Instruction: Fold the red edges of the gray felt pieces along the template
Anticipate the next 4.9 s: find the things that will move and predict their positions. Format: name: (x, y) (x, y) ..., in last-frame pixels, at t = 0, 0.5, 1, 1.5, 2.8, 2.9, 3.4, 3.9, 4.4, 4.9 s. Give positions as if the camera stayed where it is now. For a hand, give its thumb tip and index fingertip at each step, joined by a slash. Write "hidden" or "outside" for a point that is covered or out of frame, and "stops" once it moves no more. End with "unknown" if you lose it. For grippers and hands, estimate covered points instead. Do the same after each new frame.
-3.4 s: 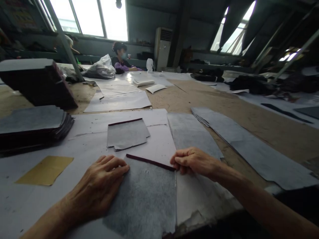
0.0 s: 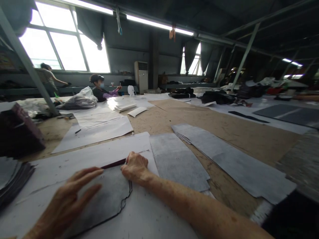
gray felt piece with red backing: (102, 198) (98, 190) stops
gray felt piece with red backing: (177, 163) (177, 163) (176, 158) (180, 157) (215, 130) (227, 126) (204, 203) outside outside outside
right hand: (123, 165)/(127, 161) (172, 176)/(171, 167) (176, 171)/(178, 175) (178, 170)/(177, 175) (226, 117)/(219, 119) (237, 113)/(229, 115) (210, 187)/(216, 199) outside (159, 217)/(151, 205) (161, 215)/(155, 219)

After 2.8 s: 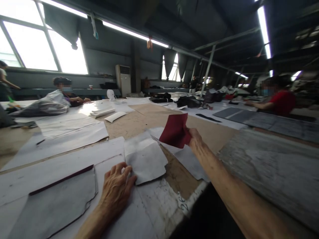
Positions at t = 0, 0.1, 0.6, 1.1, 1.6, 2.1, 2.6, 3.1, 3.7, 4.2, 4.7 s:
gray felt piece with red backing: (175, 131) (183, 127) (139, 196) outside outside outside outside outside outside outside outside
left hand: (132, 175)/(132, 170) (132, 175)/(132, 170) (113, 170)/(118, 174) outside/(88, 222) (79, 235)/(96, 211) (78, 229)/(94, 225) (75, 231)/(95, 225) (74, 233)/(96, 224) (77, 235)/(96, 225) outside/(77, 228) outside/(72, 235)
right hand: (181, 121)/(177, 122) (187, 117)/(183, 118) (151, 174)/(154, 182) outside (121, 210)/(115, 202) (120, 208)/(115, 213) (122, 212)/(114, 217) (125, 208)/(121, 203) (124, 193)/(116, 195) (109, 223)/(93, 226) (96, 229)/(83, 230)

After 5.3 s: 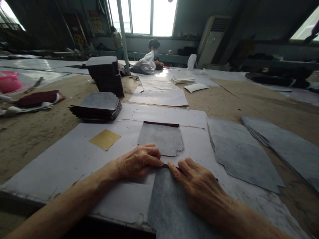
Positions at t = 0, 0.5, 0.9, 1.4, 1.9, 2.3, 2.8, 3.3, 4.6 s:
gray felt piece with red backing: (179, 209) (174, 206) (174, 208) (176, 213) (165, 199) (166, 169) (163, 138) stops
left hand: (155, 162)/(165, 168) (151, 196)/(164, 187) (155, 205)/(163, 187) (151, 196)/(163, 185) (153, 176)/(161, 172) (148, 135)/(144, 143) (151, 121)/(151, 123) (151, 119)/(150, 115) (240, 176)/(224, 168)
right hand: (185, 179)/(169, 166) (184, 178)/(162, 163) (188, 179)/(163, 160) (192, 177)/(165, 160) (179, 179)/(179, 184) (187, 142)/(187, 149) (174, 122)/(177, 123) (231, 131)/(237, 128) (297, 190)/(291, 171)

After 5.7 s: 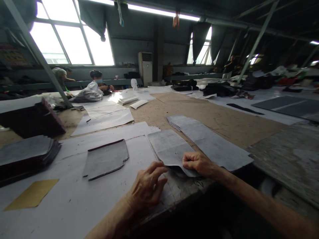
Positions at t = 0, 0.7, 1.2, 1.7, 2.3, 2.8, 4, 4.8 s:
gray felt piece with red backing: (173, 151) (173, 150) (167, 157) (158, 166) (108, 212) (112, 212) (105, 204) (107, 205)
left hand: (163, 179)/(169, 171) (171, 186)/(174, 176) (170, 185)/(172, 176) (132, 151)/(142, 165) (109, 187)/(116, 179) (111, 181)/(120, 178) (111, 183)/(121, 182) (110, 183)/(123, 181)

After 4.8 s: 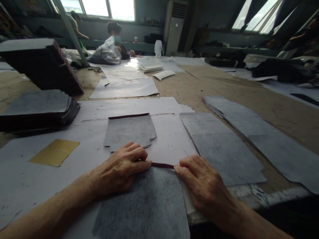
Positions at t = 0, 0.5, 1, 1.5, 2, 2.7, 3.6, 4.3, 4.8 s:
gray felt piece with red backing: (145, 206) (143, 209) (140, 206) (132, 201) (131, 198) (130, 199) (137, 197) (133, 181) (130, 153)
left hand: (137, 164)/(154, 167) (139, 166)/(152, 169) (124, 162)/(137, 162) (123, 165)/(134, 166) (111, 158)/(124, 160) (103, 184)/(117, 177) (104, 181)/(114, 163) unknown
right hand: (185, 173)/(175, 174) (176, 160)/(166, 163) (164, 169)/(147, 162) (148, 168)/(138, 169) (146, 169)/(129, 158) (146, 171)/(122, 157) (152, 167)/(149, 170) (156, 163)/(160, 173) (153, 123)/(150, 126)

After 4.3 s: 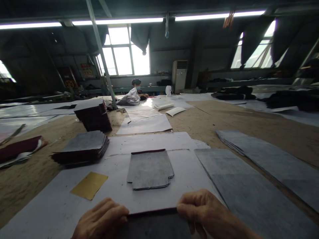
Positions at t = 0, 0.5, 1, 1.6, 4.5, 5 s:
gray felt piece with red backing: (155, 227) (150, 191) (151, 170) stops
gray felt piece with red backing: (249, 193) (249, 193) (249, 193) (249, 193) outside outside
right hand: (177, 207)/(182, 221) (170, 162)/(168, 164) (163, 148)/(164, 149) (234, 192)/(234, 191) outside (189, 214)/(178, 204)

